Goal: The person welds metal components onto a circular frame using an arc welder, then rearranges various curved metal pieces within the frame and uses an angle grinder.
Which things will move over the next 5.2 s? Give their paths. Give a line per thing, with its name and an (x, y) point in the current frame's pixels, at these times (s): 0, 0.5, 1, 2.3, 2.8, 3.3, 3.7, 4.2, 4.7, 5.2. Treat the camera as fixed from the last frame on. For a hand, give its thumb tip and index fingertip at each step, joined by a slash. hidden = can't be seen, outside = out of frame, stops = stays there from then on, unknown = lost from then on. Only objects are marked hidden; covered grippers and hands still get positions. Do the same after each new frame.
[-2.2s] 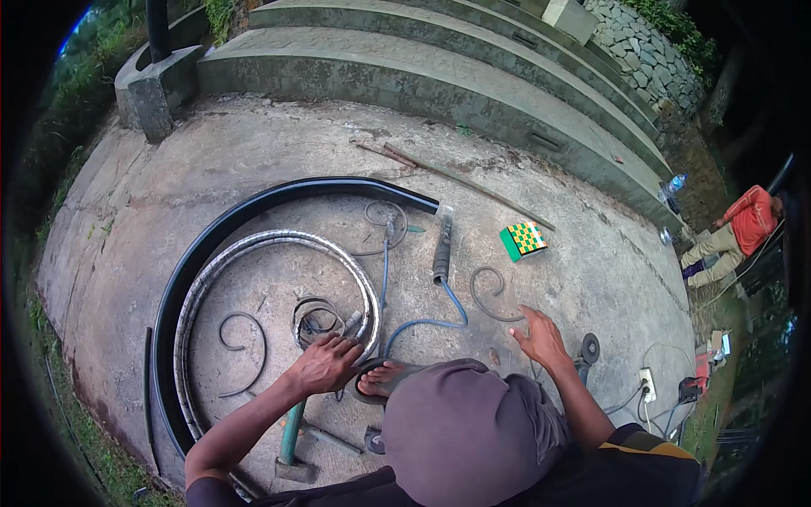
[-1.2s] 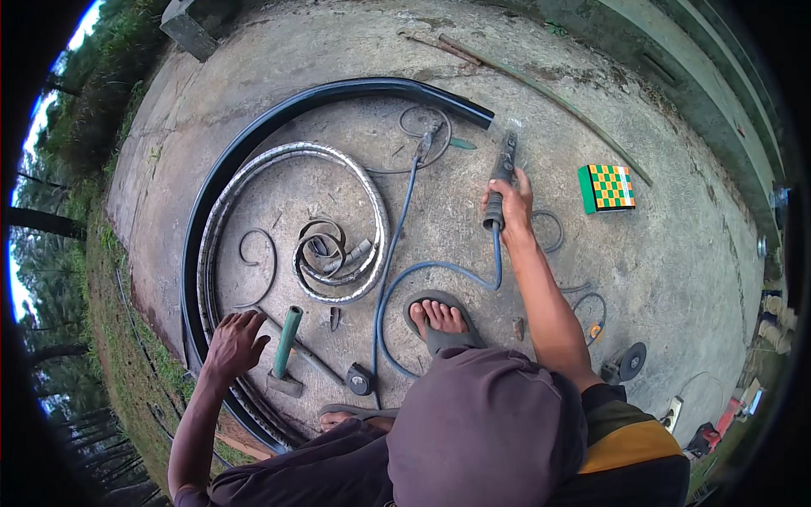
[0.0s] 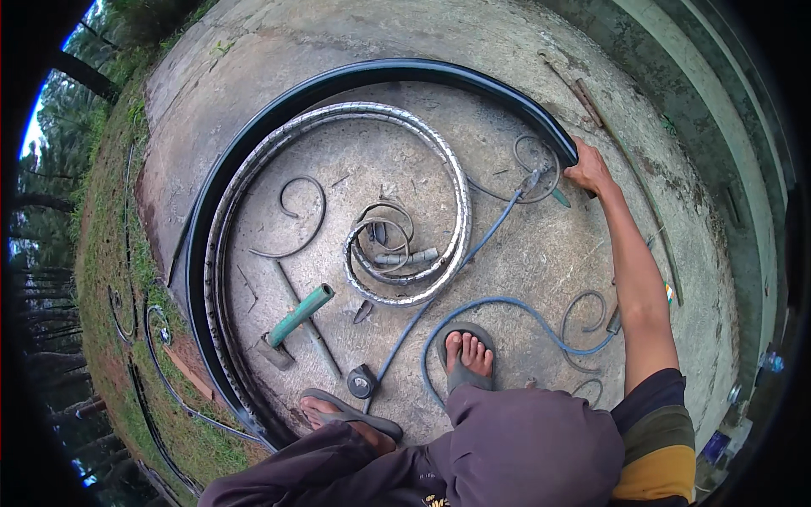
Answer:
small curled metal scroll: (583, 322) (583, 322) (583, 322) (583, 322) (583, 322) (576, 291) (518, 296) (541, 268) (573, 263) (561, 251)
large silver spiral tube: (342, 110) (342, 110) (342, 110) (342, 110) (342, 110) (342, 110) (342, 110) (342, 110) (342, 110) (296, 126)
left hand: (279, 432)/(261, 433) (298, 447)/(279, 449) (281, 401)/(255, 390) (474, 393)/(479, 355) (492, 325)/(496, 297) (498, 287)/(491, 288) (504, 263)/(498, 275) (521, 301)/(518, 264) (434, 285)/(402, 234) (361, 254)/(345, 232)
right hand: (567, 171)/(569, 138) (576, 171)/(578, 139) (570, 168)/(572, 147) (591, 198)/(596, 169) (597, 317)/(610, 302) (593, 305)/(599, 292) (546, 313)/(548, 298) (541, 327)/(549, 316) (597, 238)/(604, 232) (569, 167)/(575, 141)

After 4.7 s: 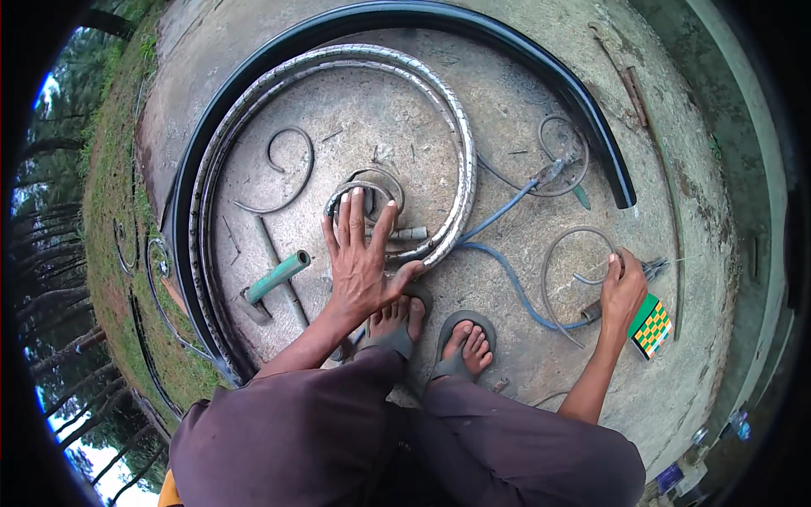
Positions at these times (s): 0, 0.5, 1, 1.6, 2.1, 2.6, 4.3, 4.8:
small curled metal scroll: (577, 276) (578, 254) stops
large silver spiral tube: (348, 52) (312, 63) (314, 62) (324, 57) (299, 70) (285, 76) (289, 68) (282, 72)
left hand: (418, 265)/(390, 204) (347, 216)/(333, 189) (339, 222)/(334, 198) (334, 221)/(332, 196) (348, 210)/(340, 173) (346, 211)/(348, 178) (289, 277)/(265, 241) (311, 239)/(298, 204)
right hand: (612, 251)/(622, 246) (601, 161)/(614, 133) (609, 164)/(616, 135) (608, 166)/(615, 132) (608, 165)/(621, 136) (612, 165)/(624, 134) (463, 134)/(480, 125) (572, 239)/(584, 215)

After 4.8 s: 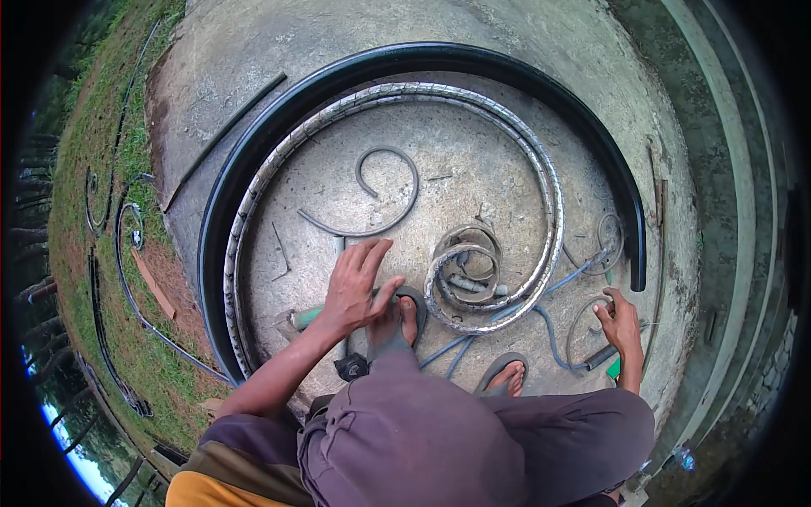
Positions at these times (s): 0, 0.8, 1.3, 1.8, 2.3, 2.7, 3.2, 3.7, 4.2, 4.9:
large silver spiral tube: (399, 90) (404, 89) (391, 86) (396, 93) (393, 92) (409, 95) (436, 97) (450, 99) (460, 99) (453, 94)
left hand: (398, 284)/(386, 244) (440, 279)/(441, 243) (437, 281)/(437, 247) (385, 125)/(358, 92) (385, 98)/(353, 104) (381, 104)/(353, 107) (362, 108)/(350, 94) (347, 114)/(339, 104) (343, 114)/(333, 108) (349, 109)/(336, 99)
right hand: (597, 308)/(606, 290) (572, 219)/(586, 198) (562, 188)/(558, 206) (570, 191)/(560, 213) (571, 195)/(563, 222) (563, 208)/(555, 238) (543, 210)/(556, 211) (538, 214)/(553, 208) (538, 215)/(549, 213) (542, 214)/(553, 207)

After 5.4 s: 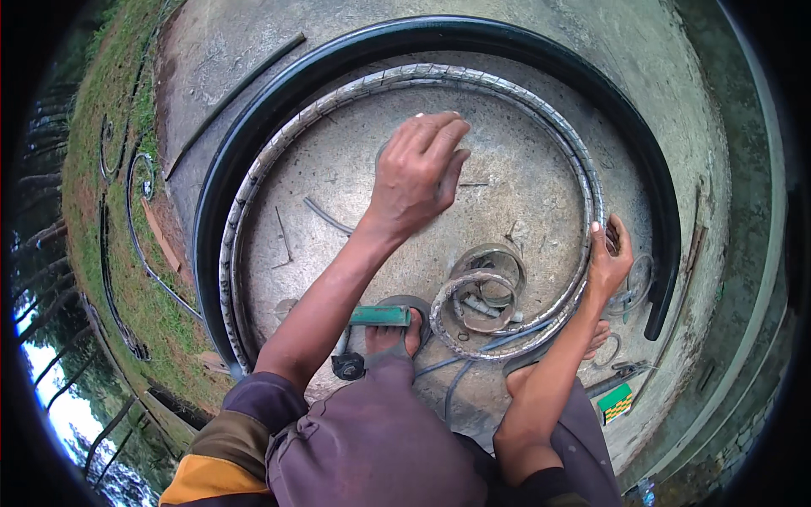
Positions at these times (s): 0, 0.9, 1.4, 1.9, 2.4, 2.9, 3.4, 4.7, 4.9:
large silver spiral tube: (412, 72) (339, 102) (379, 95) (509, 93) (599, 181) (609, 200) (618, 209) stops
left hand: (460, 152)/(463, 127) (485, 272)/(482, 251) (468, 275)/(475, 241) (455, 283)/(467, 242) (451, 259)/(495, 231) (455, 256)/(490, 229) (444, 271)/(449, 226) (479, 272)/(520, 233) (490, 346)/(538, 341)
right hand: (594, 222)/(610, 216) (565, 113)/(579, 102) (555, 127)/(567, 112) (673, 75)/(676, 45) (700, 439)/(722, 414) (649, 464)/(673, 447) (602, 355)/(623, 336) (604, 346)/(648, 329) (557, 337)/(581, 306)

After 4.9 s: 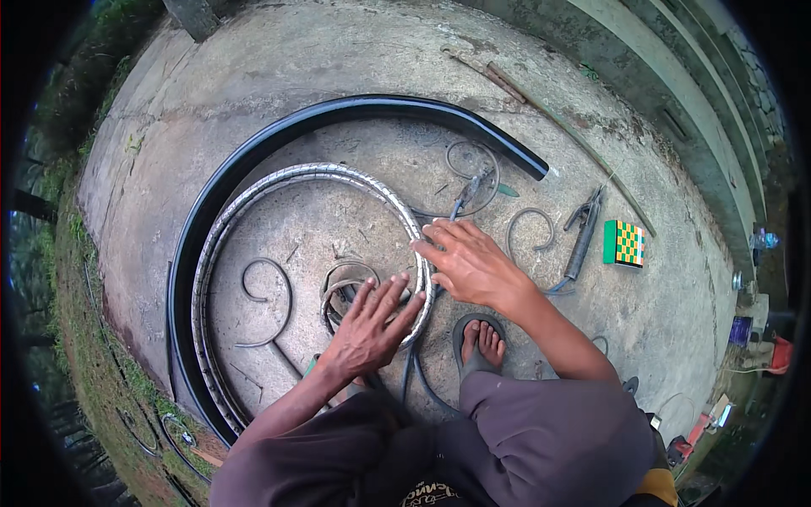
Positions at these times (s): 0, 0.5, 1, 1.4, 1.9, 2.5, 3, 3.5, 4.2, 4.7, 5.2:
large silver spiral tube: (308, 170) (317, 172) (310, 172) (310, 172) (317, 169) (316, 174) (360, 192) (372, 194) (378, 194) (392, 197) (385, 195)
left hand: (400, 328)/(417, 290) (452, 338)/(469, 303) (432, 337)/(434, 300) (396, 308)/(375, 273) (357, 298)/(349, 261) (339, 298)/(334, 267) (334, 300)/(325, 265) (331, 286)/(330, 252) (340, 281)/(339, 251) (346, 286)/(347, 256) (340, 289)/(343, 256)
right hand: (434, 273)/(417, 236) (389, 202)/(388, 198) (416, 199)/(414, 193) (429, 202)/(429, 197) (455, 215)/(456, 197) (452, 283)/(451, 262) (468, 195)/(472, 160) (424, 301)/(427, 285) (406, 297)/(410, 282) (413, 338)/(414, 317) (412, 343)/(410, 324)

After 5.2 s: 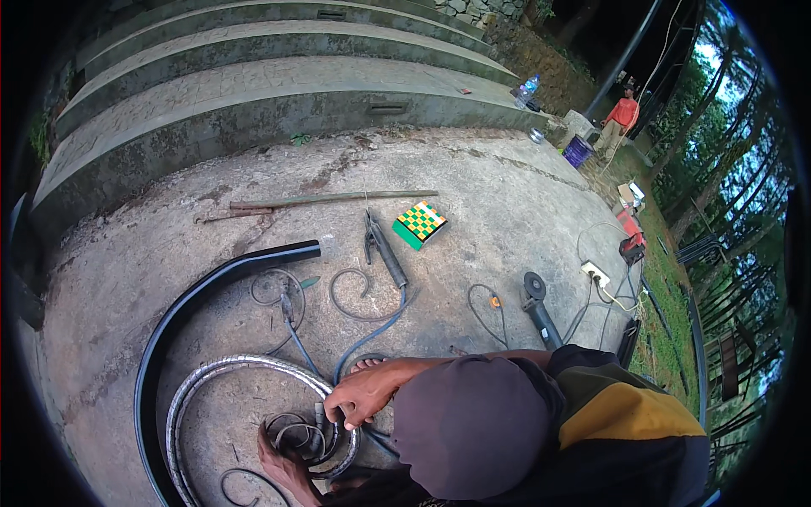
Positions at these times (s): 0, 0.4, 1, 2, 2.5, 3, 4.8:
large silver spiral tube: (241, 361) (239, 362) (169, 408) (171, 430) (172, 420) (172, 418) (181, 395)
left hand: (284, 448)/(262, 426) (283, 446)/(262, 427) (270, 457)/(240, 455) (186, 453)/(166, 438) (191, 466)/(166, 451) (302, 445)/(270, 445) outside
right hand: (352, 430)/(340, 422) (351, 432)/(338, 424) (309, 380)/(294, 365) (320, 385)/(305, 375) (313, 372)/(303, 363) (289, 354)/(290, 340) (297, 362)/(289, 350)

